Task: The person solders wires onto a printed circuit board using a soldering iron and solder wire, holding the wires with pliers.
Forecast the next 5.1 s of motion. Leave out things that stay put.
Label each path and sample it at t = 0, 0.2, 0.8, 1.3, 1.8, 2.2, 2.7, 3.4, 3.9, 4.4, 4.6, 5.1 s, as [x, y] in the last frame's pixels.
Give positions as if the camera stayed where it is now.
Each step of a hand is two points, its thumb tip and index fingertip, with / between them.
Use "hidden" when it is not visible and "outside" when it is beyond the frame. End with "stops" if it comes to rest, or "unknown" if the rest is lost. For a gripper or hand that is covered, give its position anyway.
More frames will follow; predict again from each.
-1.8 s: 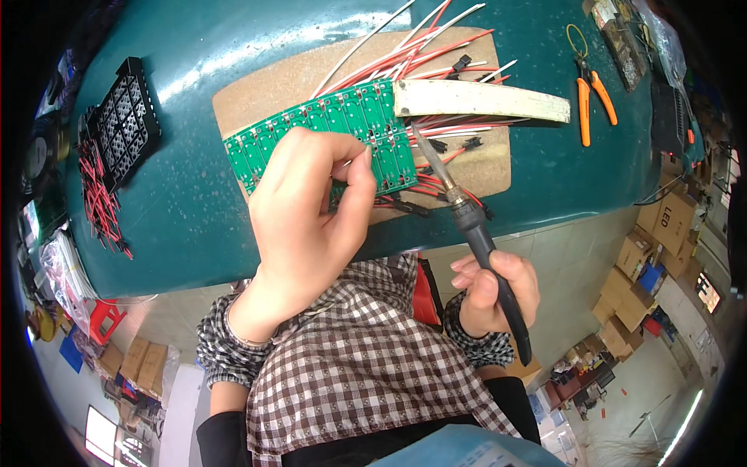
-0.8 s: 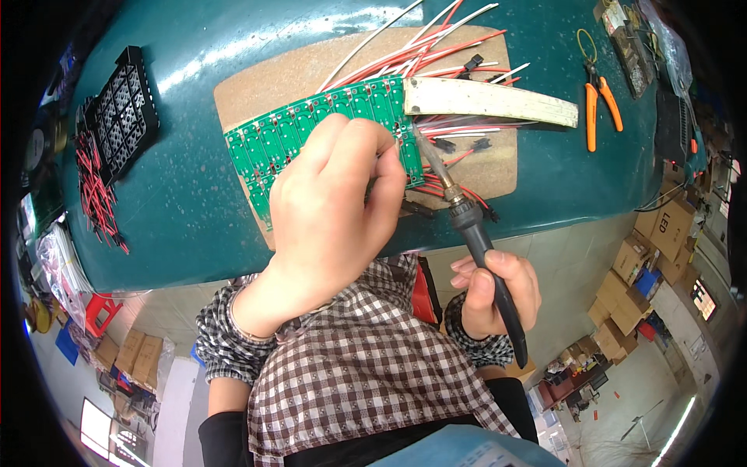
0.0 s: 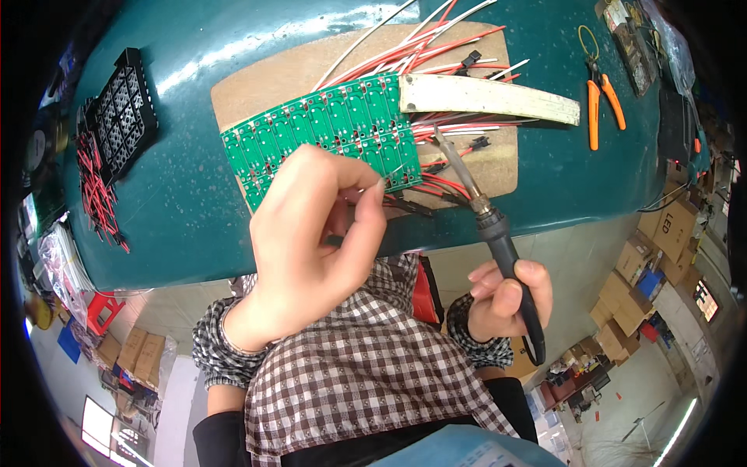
black soldering iron: [493, 226] [477, 223] [462, 218] [478, 225] [463, 225] [456, 227] [572, 181] [562, 25] [449, 62] [479, 73] [483, 74] [473, 93]
green circuit board panel with wires: [323, 138] [323, 138] [323, 138] [323, 138] [323, 138] [323, 138] [323, 138] [285, 135] [305, 122] [313, 135] [315, 134] [316, 114]
long off-white bar: [493, 96] [493, 96] [493, 96] [493, 96] [493, 96] [493, 96] [493, 96] [496, 45] [518, 60] stops
thin solder wire: [391, 174] [388, 164] [393, 151] [391, 172] [395, 157] [395, 151] [364, 180] [291, 197] [250, 209] [246, 203] [247, 203] [272, 190]
left hand: [373, 186]/[372, 182] [373, 182]/[373, 178] [375, 169]/[375, 169] [374, 184]/[375, 184] [373, 175]/[374, 176] [381, 173]/[379, 172] [372, 205]/[362, 149] [277, 232]/[312, 156] [272, 190]/[261, 153] [272, 186]/[265, 144] [271, 188]/[264, 145] [309, 183]/[269, 138]
right hand: [492, 285]/[511, 265] [479, 284]/[501, 263] [463, 279]/[487, 256] [477, 286]/[499, 264] [466, 285]/[490, 264] [458, 286]/[481, 267] [542, 273]/[562, 241] [516, 82]/[535, 68] [400, 184]/[433, 164] [404, 196]/[458, 178] [405, 197]/[459, 180] [443, 218]/[475, 178]

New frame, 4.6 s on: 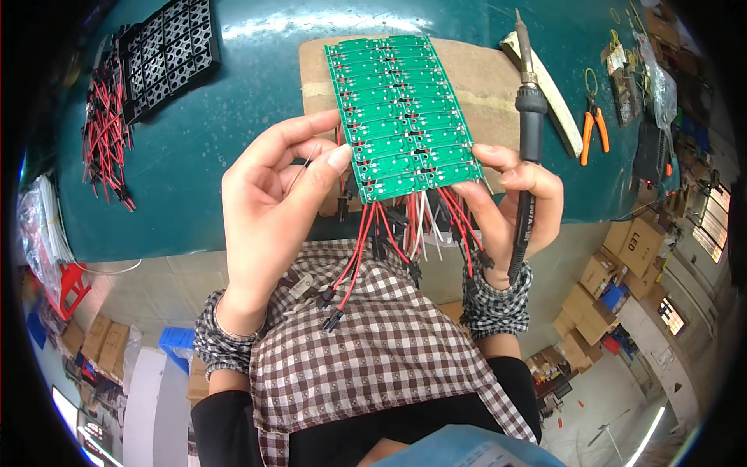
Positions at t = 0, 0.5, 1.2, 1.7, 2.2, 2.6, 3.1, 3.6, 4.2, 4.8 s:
black soldering iron: [531, 100] [515, 111] [470, 228] [466, 227] [464, 229] [518, 221] [633, 149] hidden hidden hidden
green circuit board panel with wires: [400, 114] [387, 99] [403, 93] [404, 93] [402, 96] [411, 96] [387, 106] [379, 115] [395, 119] [407, 121]
thin solder wire: [305, 167] [323, 161] [334, 166] [338, 161] [338, 163] [342, 154] hidden hidden hidden hidden
left hand: [339, 155]/[331, 114] [363, 160]/[328, 111] [373, 159]/[338, 92] [372, 158]/[339, 93] [370, 160]/[339, 93] [381, 152]/[350, 91] [334, 124]/[324, 113] [311, 110]/[307, 150] [323, 102]/[317, 147] [325, 97]/[310, 153]
right hand: [452, 183]/[502, 173] [480, 204]/[506, 175] [469, 279]/[495, 260] [461, 271]/[487, 257] [458, 275]/[485, 261] [538, 268]/[540, 245] [634, 170]/[635, 167] [582, 178]/[584, 150] [460, 201]/[478, 140] [473, 199]/[495, 145]

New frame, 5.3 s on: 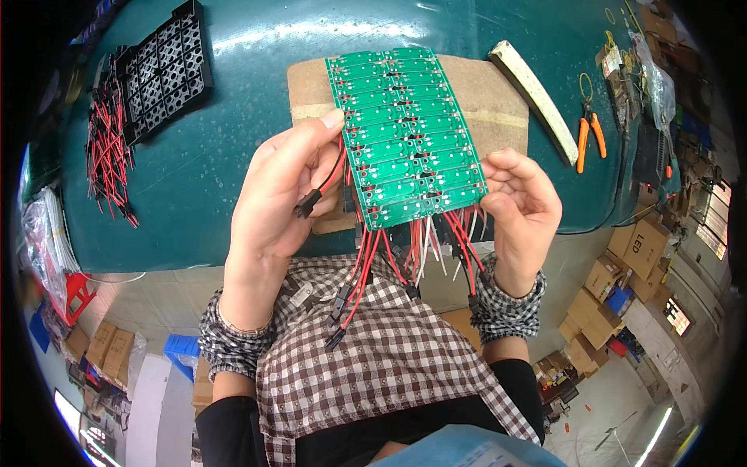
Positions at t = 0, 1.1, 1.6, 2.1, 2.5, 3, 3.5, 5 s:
green circuit board panel with wires: [406, 133] [407, 131] [408, 134] [409, 134] [406, 132] [558, 81] [620, 199] hidden
left hand: [331, 111]/[313, 171] [328, 108]/[310, 167] [333, 115]/[323, 171] [339, 114]/[327, 166] [334, 115]/[332, 160] [365, 151]/[364, 138] [442, 181]/[454, 172] [205, 245]/[204, 242]
right hand: [478, 197]/[494, 150] [478, 196]/[494, 151] [475, 209]/[494, 163] [474, 211]/[493, 166] [471, 207]/[490, 160] [529, 133]/[596, 71] [580, 241]/[586, 214] [247, 173]/[216, 149]

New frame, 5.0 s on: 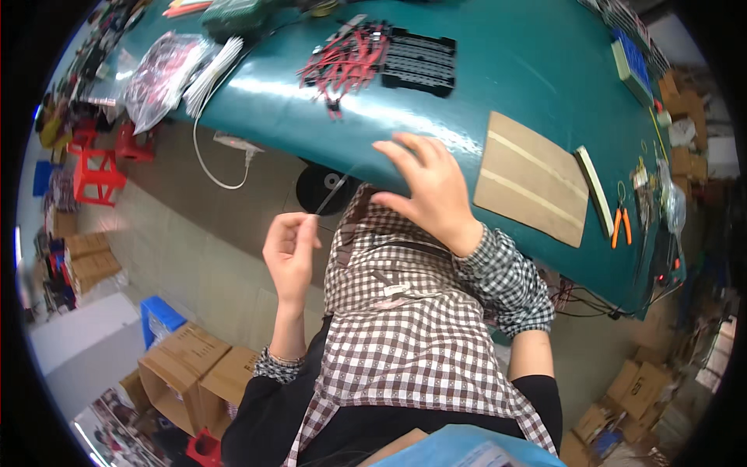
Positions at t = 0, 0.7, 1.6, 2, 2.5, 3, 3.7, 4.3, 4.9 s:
black soldering iron: hidden hidden [614, 234] [614, 234] [602, 262] [587, 187] [581, 187] [593, 198] [589, 219]
small flat metal blade: hidden hidden [629, 175] [629, 175] [629, 175] [624, 170] [618, 163] [626, 169] [669, 215]
left hand: [312, 221]/[312, 220] [300, 159]/[296, 164] [276, 98]/[236, 77] [486, 114]/[488, 77] [642, 252]/[631, 247] [635, 215]/[628, 219] [630, 207]/[625, 208] [632, 216]/[628, 203] [620, 229]/[619, 218]
right hand: [388, 184]/[386, 150] [406, 160]/[399, 150] [622, 329]/[614, 323] [638, 340]/[638, 343] [632, 260]/[638, 253] [620, 182]/[620, 182] [611, 169]/[614, 167] [628, 180]/[629, 177] [674, 227]/[675, 221]

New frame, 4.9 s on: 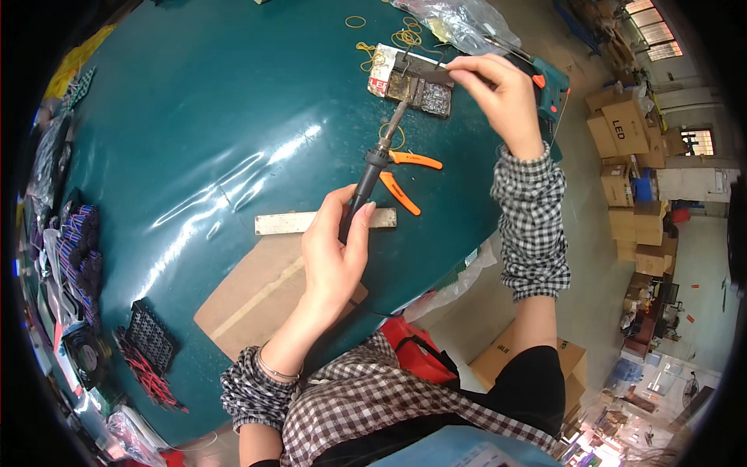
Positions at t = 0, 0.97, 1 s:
black soldering iron: [377, 159] [375, 176] [372, 175]
small flat metal blade: [437, 68] [434, 116] [430, 113]
left hand: [365, 210]/[357, 194] [343, 210]/[387, 218] [342, 211]/[386, 219]
right hand: [457, 75]/[452, 66] [474, 91]/[467, 83] [469, 91]/[462, 84]

